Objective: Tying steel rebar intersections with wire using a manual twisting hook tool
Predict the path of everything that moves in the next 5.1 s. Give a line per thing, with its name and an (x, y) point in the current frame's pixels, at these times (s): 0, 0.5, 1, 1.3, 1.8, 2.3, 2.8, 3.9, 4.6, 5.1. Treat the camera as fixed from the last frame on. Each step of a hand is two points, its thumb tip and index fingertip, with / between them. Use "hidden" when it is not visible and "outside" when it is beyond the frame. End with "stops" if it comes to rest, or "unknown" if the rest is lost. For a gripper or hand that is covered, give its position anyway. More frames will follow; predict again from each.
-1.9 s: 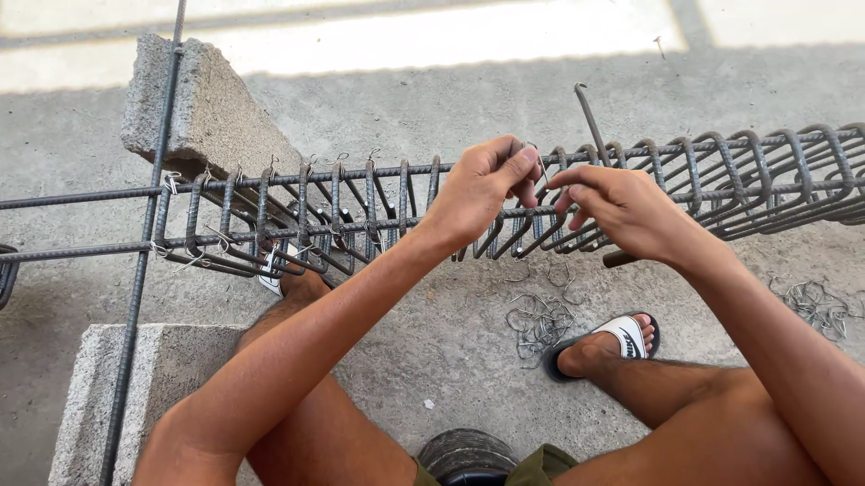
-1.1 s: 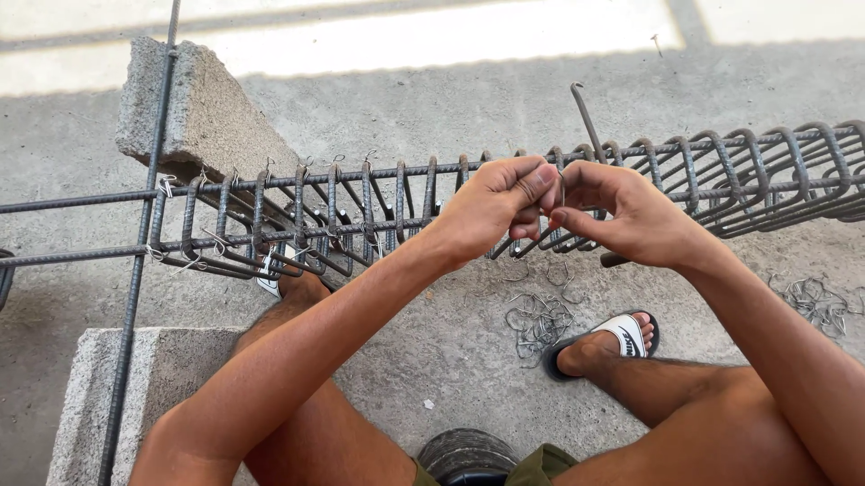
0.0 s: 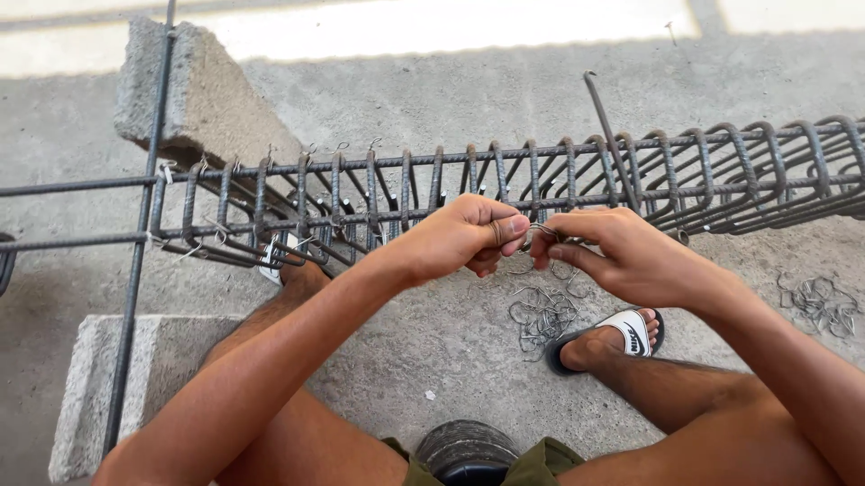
thin tie wire: (535, 227) (534, 251) (539, 245) (535, 244) (531, 262) (521, 292) (530, 270) (561, 260) (548, 233) (552, 207)
left hand: (526, 221)/(506, 254) (527, 248)/(495, 277) (528, 244)/(497, 275) (533, 240)/(504, 275) (527, 260)/(503, 296) (508, 293)/(492, 320) (525, 279)/(501, 283) (546, 254)/(503, 274) (545, 220)/(540, 264) (524, 222)/(530, 224)
right hand: (555, 248)/(547, 259) (559, 256)/(529, 284) (557, 247)/(543, 276) (550, 252)/(535, 263) (559, 285)/(541, 283) (532, 302)/(555, 316) (540, 265)/(566, 297) (625, 249)/(602, 261) (566, 235)/(576, 250) (568, 214)/(596, 248)

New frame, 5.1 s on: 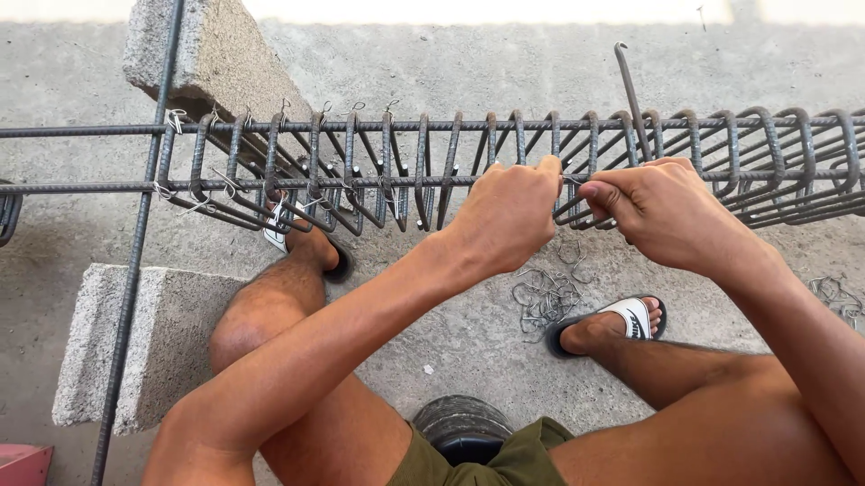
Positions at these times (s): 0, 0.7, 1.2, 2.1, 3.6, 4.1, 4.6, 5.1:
thin tie wire: (569, 180) (564, 195) (564, 176) (568, 146) (577, 237) (539, 256) (534, 231) (537, 237)
left hand: (540, 193)/(545, 196) (532, 209)/(523, 220) (552, 166)/(550, 209) (555, 133)/(567, 165) (575, 230)/(567, 270) (533, 265)/(525, 281) (513, 228)/(516, 260) (515, 262)/(512, 250)
right hand: (585, 186)/(611, 224) (582, 191)/(592, 221) (582, 176)/(588, 154) (591, 149)/(590, 149) (589, 247)/(604, 254) (549, 256)/(577, 278) (563, 243)/(560, 237) (579, 242)/(561, 254)

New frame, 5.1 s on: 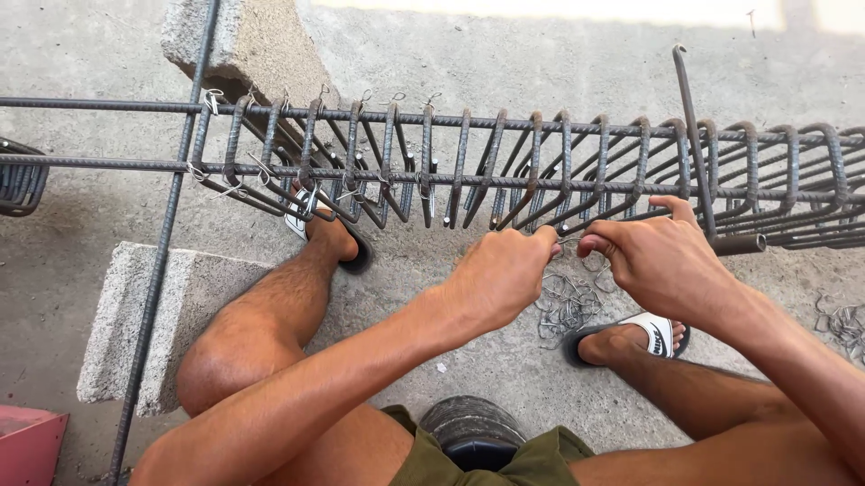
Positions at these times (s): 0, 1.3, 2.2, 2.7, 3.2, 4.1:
thin tie wire: (568, 238) (580, 274) (506, 46) (488, 78) (492, 88) (449, 59)
T-handled steel twisting hook: (695, 143) (695, 143) (690, 101) (487, 152) (480, 152) (442, 173)
left hand: (543, 261)/(540, 248) (573, 281)/(573, 288) (487, 70)/(494, 82) (491, 104)/(470, 137) (493, 109)/(484, 143) (435, 117)/(434, 125)
right hand: (612, 245)/(590, 256) (620, 282)/(584, 297) (698, 173)/(703, 147) (513, 207)/(514, 163) (500, 218)/(504, 171) (451, 253)/(471, 206)

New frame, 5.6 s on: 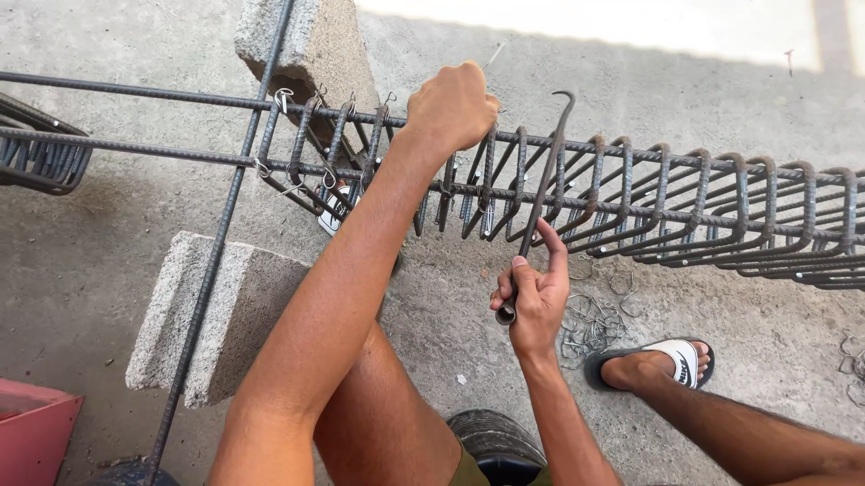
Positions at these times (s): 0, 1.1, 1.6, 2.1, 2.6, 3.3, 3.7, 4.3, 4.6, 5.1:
thin tie wire: (492, 59) (486, 57) (499, 49) (497, 111) (631, 124) (631, 74) (656, 97) (638, 165) (629, 177) (631, 162)
T-handled steel twisting hook: (545, 186) (619, 89) (571, 132) (700, 189) (767, 148) (722, 130) (724, 147) (740, 132) stops
left hand: (486, 103)/(471, 106) (494, 72)/(465, 106) (508, 64)/(488, 110) (496, 139)/(483, 136) (614, 132)/(602, 156) (605, 86)/(594, 107) (629, 115)/(617, 139) (610, 163)/(602, 196) (619, 167)/(611, 203) (631, 151)/(624, 185)
right hand: (519, 262)/(543, 222) (612, 160)/(627, 111) (574, 196)/(572, 154) (745, 189)/(729, 188) (780, 182)/(782, 162) (726, 188)/(730, 170) (712, 207)/(729, 175) (667, 178)/(678, 133) (634, 184)/(641, 157) (644, 159)/(654, 166)

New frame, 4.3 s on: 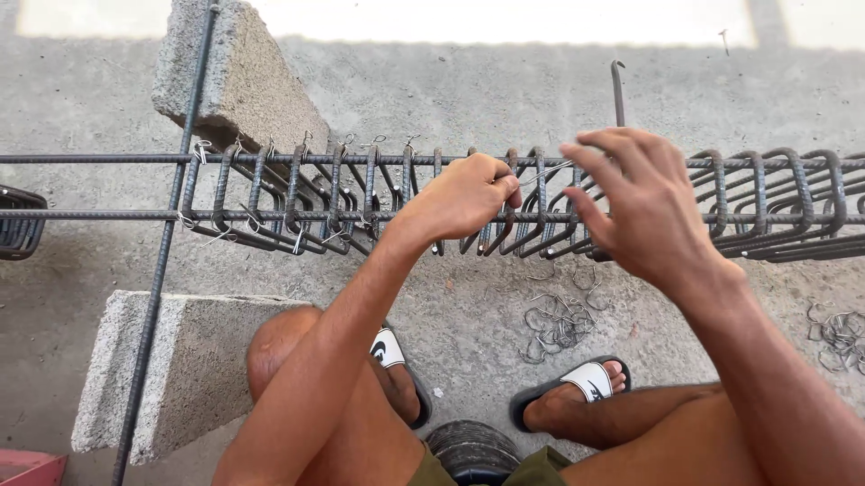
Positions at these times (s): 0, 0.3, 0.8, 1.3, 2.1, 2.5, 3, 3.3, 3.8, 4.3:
thin tie wire: (538, 180) (528, 193) (525, 179) (474, 169) (423, 160) (433, 157) (437, 156) (439, 154) hidden hidden
left hand: (509, 181)/(510, 213) (514, 185)/(512, 222) (520, 169)/(518, 204) (411, 107)/(408, 117) (429, 131)/(416, 134) (435, 127)/(421, 132) (434, 116)/(425, 118) (440, 107)/(430, 114) (442, 99)/(433, 125) (453, 107)/(448, 133)
right hand: (565, 191)/(566, 145) (537, 199)/(538, 172) (540, 175)/(551, 180) (547, 199)/(556, 210) (464, 187)/(476, 195) (458, 183)/(473, 192) (459, 180)/(474, 188) (462, 178)/(475, 181) (467, 174)/(477, 170) (471, 158)/(473, 161)

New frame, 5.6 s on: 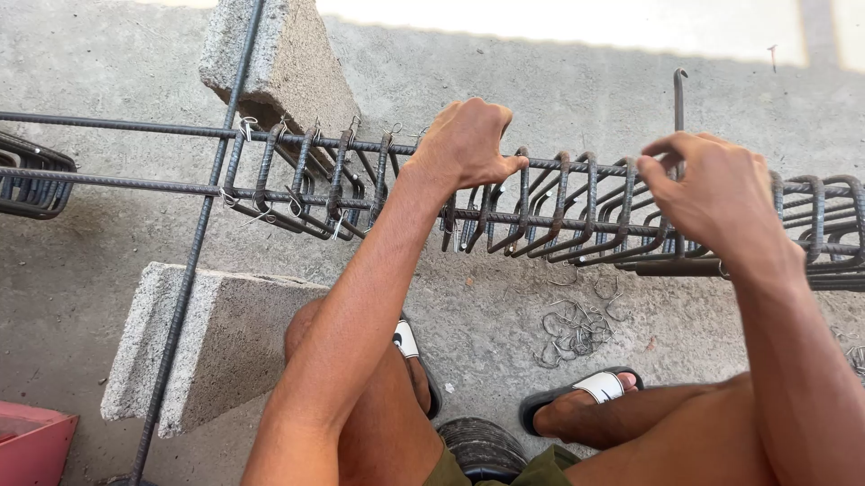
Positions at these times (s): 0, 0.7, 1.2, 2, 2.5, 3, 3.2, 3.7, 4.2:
T-handled steel twisting hook: (680, 165) (680, 165) (683, 167) (682, 171) (655, 194) (561, 243) (559, 234) (562, 238) (548, 245)
left hand: (523, 160)/(492, 149) (507, 133)/(501, 133) (496, 133)/(491, 142) (485, 125)/(492, 120) (503, 134)/(501, 109) (506, 131)/(496, 112) (506, 129)/(499, 110) (509, 128)/(505, 108) (506, 138)/(504, 116)
right hand: (640, 159)/(648, 162) (662, 219)/(699, 182) (648, 270)/(703, 195) (702, 229)/(707, 220) (695, 224)/(673, 250) (600, 269)/(576, 289) (600, 263)/(573, 280) (598, 262)/(577, 280) (578, 284)/(561, 291)

